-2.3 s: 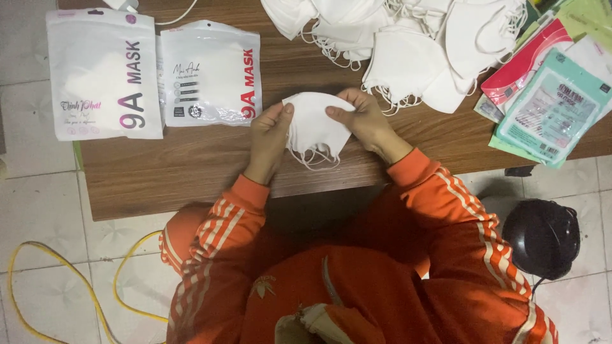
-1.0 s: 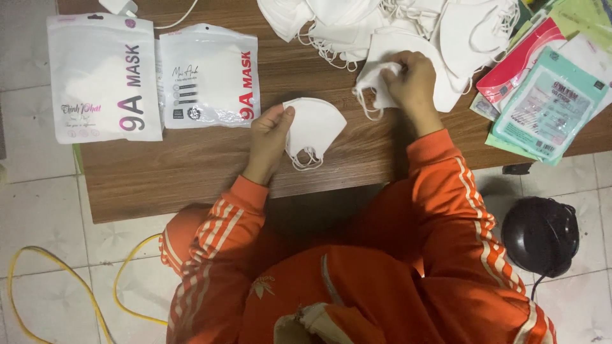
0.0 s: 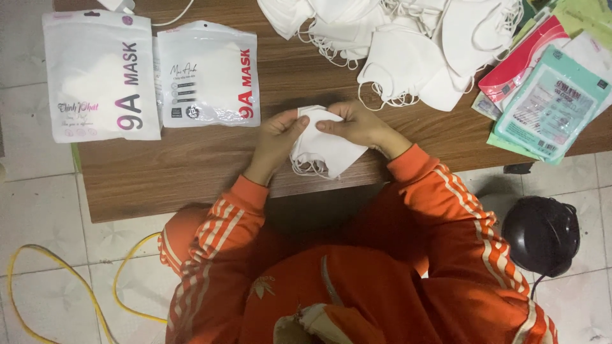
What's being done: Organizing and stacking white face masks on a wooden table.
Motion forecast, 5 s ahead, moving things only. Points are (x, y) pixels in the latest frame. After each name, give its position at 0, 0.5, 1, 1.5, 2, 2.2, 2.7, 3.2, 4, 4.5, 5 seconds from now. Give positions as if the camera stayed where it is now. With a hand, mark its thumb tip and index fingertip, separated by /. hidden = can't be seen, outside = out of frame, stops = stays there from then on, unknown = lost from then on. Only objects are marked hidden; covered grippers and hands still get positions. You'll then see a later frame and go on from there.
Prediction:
white face mask: (331, 145) (322, 131) (318, 126) hidden hidden hidden hidden hidden hidden hidden hidden
white face mask: (400, 61) (396, 52) (376, 64) (330, 129) (325, 132) (319, 125) (318, 125) (319, 126) hidden hidden hidden
white face mask: hidden hidden hidden (405, 55) (405, 55) (405, 55) (382, 64) (381, 69) (362, 97) (330, 138) (324, 131)
left hand: (306, 118)/(308, 114) (299, 118)/(302, 107) (298, 116)/(300, 106) (294, 109)/(298, 104) (302, 114)/(302, 107) (296, 115)/(299, 104) (296, 116)/(298, 105) (297, 116)/(300, 105) (294, 115)/(293, 104) (296, 117)/(296, 105) (298, 120)/(299, 109)
right hand: (317, 124)/(328, 130) (376, 67)/(378, 54) (393, 53)/(395, 48) (331, 108)/(332, 103) (327, 108)/(328, 103) (387, 57)/(392, 46) (391, 74)/(407, 44) (401, 70)/(402, 59) (367, 76)/(370, 78) (374, 83)/(380, 72) (382, 81)/(394, 57)

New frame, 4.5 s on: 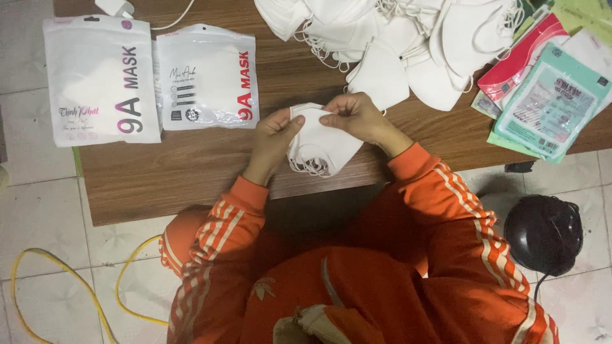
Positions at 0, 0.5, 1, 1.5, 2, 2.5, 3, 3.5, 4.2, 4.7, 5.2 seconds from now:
white face mask: (327, 138) (320, 131) (315, 127) hidden hidden hidden hidden hidden hidden hidden hidden
white face mask: (380, 75) (372, 73) (370, 59) (353, 107) (327, 130) (324, 134) (328, 135) (321, 130) (319, 131) hidden hidden
white face mask: hidden hidden hidden hidden (373, 70) (373, 70) (373, 70) (373, 70) (373, 63) (327, 137) (320, 134)
left hand: (294, 117)/(294, 106) (296, 120)/(297, 109) (293, 118)/(295, 107) (290, 116)/(293, 107) (295, 113)/(296, 106) (298, 115)/(300, 109) (293, 113)/(296, 110) (301, 116)/(301, 109) (300, 127)/(304, 113) (300, 113)/(305, 113) (296, 119)/(296, 115)
right hand: (372, 82)/(378, 71) (380, 79)/(392, 55) (381, 69)/(387, 60) (362, 93)/(361, 76) (327, 117)/(330, 103) (324, 119)/(327, 106) (327, 111)/(329, 102) (332, 96)/(336, 89) (389, 52)/(395, 47) (322, 121)/(325, 111) (372, 70)/(394, 46)

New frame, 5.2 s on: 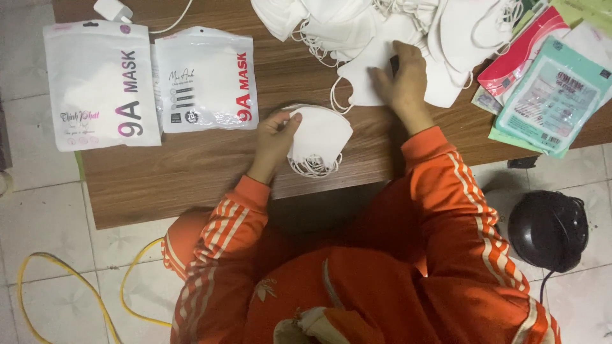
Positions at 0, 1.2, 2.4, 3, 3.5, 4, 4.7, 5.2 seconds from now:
white face mask: (366, 76) (325, 136) (320, 126) (320, 126) (320, 126) hidden hidden hidden
bundle of white face masks: (472, 32) (472, 32) (494, 8) (397, 59) stops
white face mask: hidden hidden hidden hidden (379, 59) (351, 96) (319, 127) (323, 127)
white face mask: hidden hidden hidden hidden hidden (323, 71) (334, 83) (334, 83)
left hand: (297, 119)/(297, 115) (296, 113)/(302, 111) (283, 112)/(293, 106) (284, 112)/(293, 107) (288, 113)/(294, 107) (286, 112)/(292, 107) (293, 110)/(297, 106) (295, 114)/(299, 109)
right hand: (373, 69)/(395, 44) (320, 118)/(320, 113) (490, 24)/outside (387, 54)/(404, 35) (384, 65)/(402, 27) (360, 78)/(360, 70) (313, 114)/(318, 108) (383, 71)/(399, 36)

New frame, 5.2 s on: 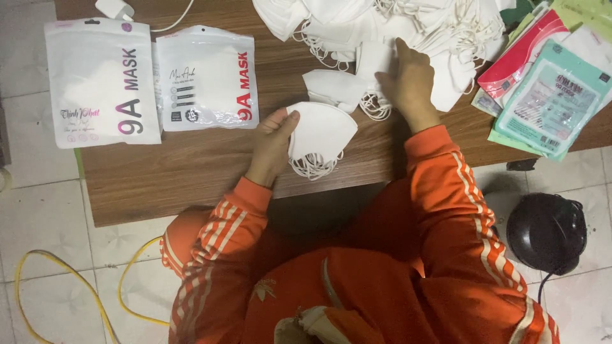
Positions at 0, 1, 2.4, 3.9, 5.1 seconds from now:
white face mask: (335, 87) (341, 68) (318, 121) (320, 128) hidden
white face mask: hidden hidden (391, 72) (381, 67) (322, 128)
right hand: (382, 74)/(398, 39) (362, 66)/(361, 59) (329, 106)/(333, 101) (400, 58)/(399, 49) (324, 114)/(327, 111)

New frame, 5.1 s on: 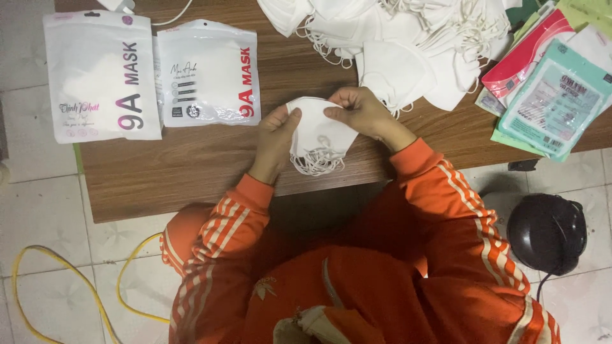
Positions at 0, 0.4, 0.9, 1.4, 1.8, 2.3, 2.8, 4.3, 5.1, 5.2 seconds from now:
stack of white face masks: (318, 130) (322, 128) (321, 128) (309, 132) (320, 130) (325, 132) (330, 136) (322, 133) stops
white face mask: (395, 70) (382, 64) (383, 62) (345, 111) (327, 125) (332, 130) (334, 134) hidden hidden hidden
white face mask: hidden hidden hidden hidden (385, 72) (385, 72) (376, 74) (331, 130) stops
white face mask: hidden hidden hidden hidden hidden hidden hidden (394, 70) (375, 77) (376, 75)
left hand: (297, 110)/(300, 106) (296, 114)/(301, 105) (295, 114)/(301, 106) (295, 113)/(300, 104) (298, 110)/(301, 106) (302, 118)/(304, 100) (309, 126)/(318, 120) (301, 111)/(305, 109) (301, 116)/(305, 111) (302, 116)/(304, 111)
right hand: (326, 113)/(329, 109) (385, 77)/(403, 40) (401, 56)/(404, 48) (352, 94)/(352, 85) (330, 110)/(336, 103) (383, 71)/(393, 53) (392, 76)/(394, 52) (336, 107)/(338, 99) (396, 73)/(394, 64) (399, 71)/(397, 63)

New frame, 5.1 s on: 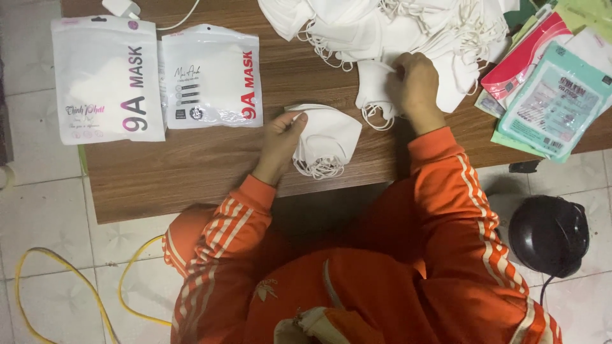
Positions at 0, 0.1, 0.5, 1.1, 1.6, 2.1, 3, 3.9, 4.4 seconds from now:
stack of white face masks: (326, 136) (326, 136) (328, 136) (328, 136) (319, 130) (321, 130) (315, 126) (314, 131) (322, 134)
white face mask: (330, 132) (330, 132) (331, 132) (331, 132) (308, 109) hidden hidden hidden hidden
white face mask: (376, 80) (377, 79) (374, 82) (372, 84) (372, 82) (332, 118) (315, 119) hidden hidden
white face mask: hidden hidden hidden hidden hidden (401, 78) (373, 81) (358, 105) (328, 132)
left hand: (303, 119)/(306, 114) (303, 119)/(306, 114) (306, 121)/(309, 115) (305, 119)/(306, 111) (278, 104)/(285, 94) (284, 102)/(289, 92) (275, 106)/(279, 96) (291, 111)/(295, 101) (298, 110)/(303, 102)
right hand: (396, 77)/(395, 67) (399, 74)/(397, 67) (392, 77)/(394, 68) (391, 81)/(392, 78) (387, 84)/(386, 67) (335, 109)/(341, 100) (371, 78)/(377, 65) (362, 88)/(362, 79) (323, 117)/(328, 111)

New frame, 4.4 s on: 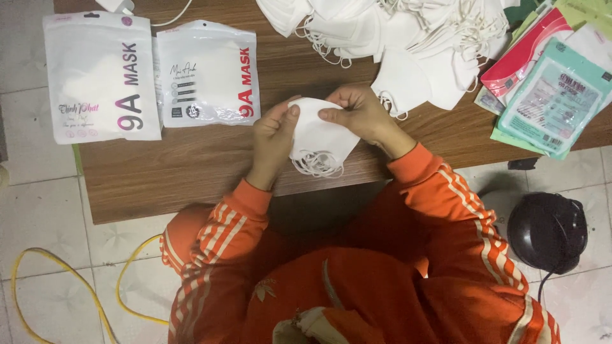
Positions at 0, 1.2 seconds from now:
white face mask: (402, 80) (386, 75)
right hand: (321, 114)/(325, 108) (393, 63)/(400, 54)

